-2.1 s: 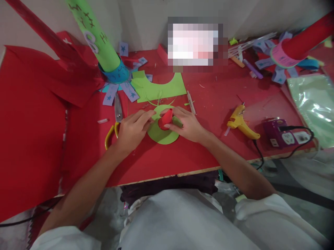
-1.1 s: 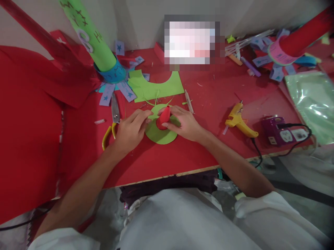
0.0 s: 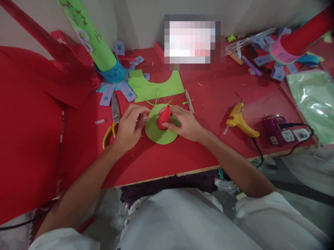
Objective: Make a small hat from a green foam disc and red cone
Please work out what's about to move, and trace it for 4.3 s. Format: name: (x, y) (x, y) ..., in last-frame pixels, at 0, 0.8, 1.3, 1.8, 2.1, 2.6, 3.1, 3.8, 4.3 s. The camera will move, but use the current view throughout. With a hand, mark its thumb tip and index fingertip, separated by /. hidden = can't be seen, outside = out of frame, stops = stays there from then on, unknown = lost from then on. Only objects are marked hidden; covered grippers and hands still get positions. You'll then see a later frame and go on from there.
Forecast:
left hand: (148, 116)/(150, 113) (142, 108)/(141, 104) (149, 115)/(143, 104) (149, 115)/(145, 105) (147, 114)/(145, 109) (147, 114)/(143, 111) (146, 112)/(145, 110) (153, 119)/(150, 110) (152, 117)/(148, 108)

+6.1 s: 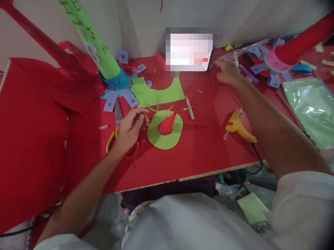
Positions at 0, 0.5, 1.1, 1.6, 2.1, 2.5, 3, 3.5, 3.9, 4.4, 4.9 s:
orange foam strip: hidden hidden (220, 77) (194, 107) (181, 126) (331, 92) hidden hidden hidden hidden hidden
left hand: (146, 114)/(149, 113) (146, 114)/(150, 114) (146, 114)/(150, 114) (147, 115)/(151, 115) (146, 115)/(150, 115) (147, 115)/(150, 115) (149, 117)/(152, 117) (155, 126)/(156, 126) (160, 146)/(157, 142) (160, 146)/(157, 139) (159, 145)/(157, 139)

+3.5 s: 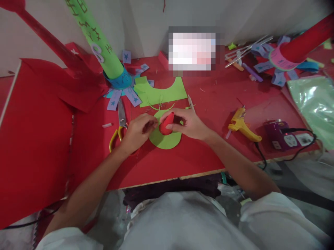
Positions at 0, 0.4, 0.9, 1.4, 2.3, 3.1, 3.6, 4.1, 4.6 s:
yellow hot glue gun: (240, 124) (240, 124) (240, 124) (240, 124) hidden (238, 123) (240, 126) (205, 142) (186, 140)
left hand: (157, 124)/(158, 125) (162, 144)/(158, 141) (161, 144)/(159, 138) (161, 143)/(159, 137) (156, 131)/(157, 129) (148, 127)/(147, 128) (149, 126)/(148, 126) (151, 128)/(150, 130) (151, 129)/(152, 129)

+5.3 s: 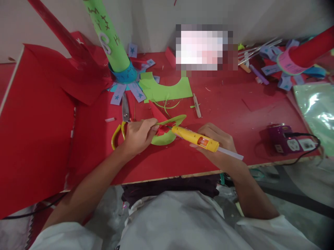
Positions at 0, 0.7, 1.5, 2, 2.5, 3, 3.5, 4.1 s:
red cone hat with green foam brim: (166, 128) (165, 127) (164, 124) (158, 123) (172, 122) (175, 121) (172, 123) (170, 130)
yellow hot glue gun: (196, 139) (222, 139) (254, 131) stops
left hand: (157, 125)/(157, 126) (156, 124)/(156, 125) (147, 120)/(148, 120) (135, 123)/(136, 126) (156, 128)/(158, 129) (142, 118)/(152, 110) (162, 122)/(162, 112) (176, 123)/(174, 119)
right hand: (189, 142)/(197, 143) (217, 142)/(217, 134) (230, 120)/(222, 115) (177, 102)/(170, 119) (178, 106)/(168, 113) (179, 117)/(174, 106) (169, 125)/(165, 113) (175, 128)/(169, 113)

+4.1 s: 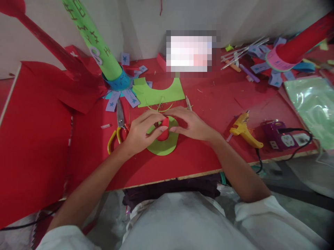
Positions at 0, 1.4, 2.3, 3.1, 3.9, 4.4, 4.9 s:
red cone hat with green foam brim: (163, 134) (164, 128) stops
purple foam strip: (249, 73) (249, 73) (249, 73) (249, 73) (249, 73) (232, 84) (211, 98)
left hand: (167, 127)/(165, 123) (158, 139)/(156, 137) (158, 141)/(157, 136) (157, 138)/(153, 136) (152, 132)/(152, 136) stops
right hand: (167, 131)/(161, 117) (163, 130)/(161, 119) (164, 130)/(160, 119) (164, 129)/(159, 119) (256, 81)/(257, 81) unknown

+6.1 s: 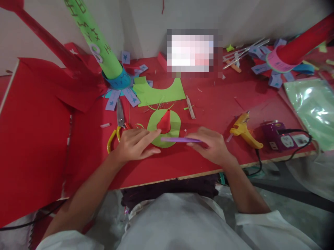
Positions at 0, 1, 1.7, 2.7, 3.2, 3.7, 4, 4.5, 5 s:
red cone hat with green foam brim: (164, 127) (164, 127) (164, 127) (164, 127) (168, 125) stops
purple foam strip: (181, 140) (174, 140) (186, 134) hidden hidden hidden hidden hidden hidden
left hand: (160, 150)/(160, 132) (158, 143)/(157, 139) (151, 136)/(153, 129) (150, 129)/(152, 127) (162, 145)/(159, 139) (160, 141)/(161, 134) (160, 141)/(161, 134) (157, 137)/(158, 133) (160, 140)/(162, 132)
right hand: (186, 142)/(183, 140) (216, 101)/(209, 95) (198, 132)/(194, 127) (165, 128)/(163, 107) (166, 127)/(162, 121) (166, 128)/(163, 122) (166, 128)/(163, 122) (165, 129)/(162, 123) (164, 132)/(159, 125)

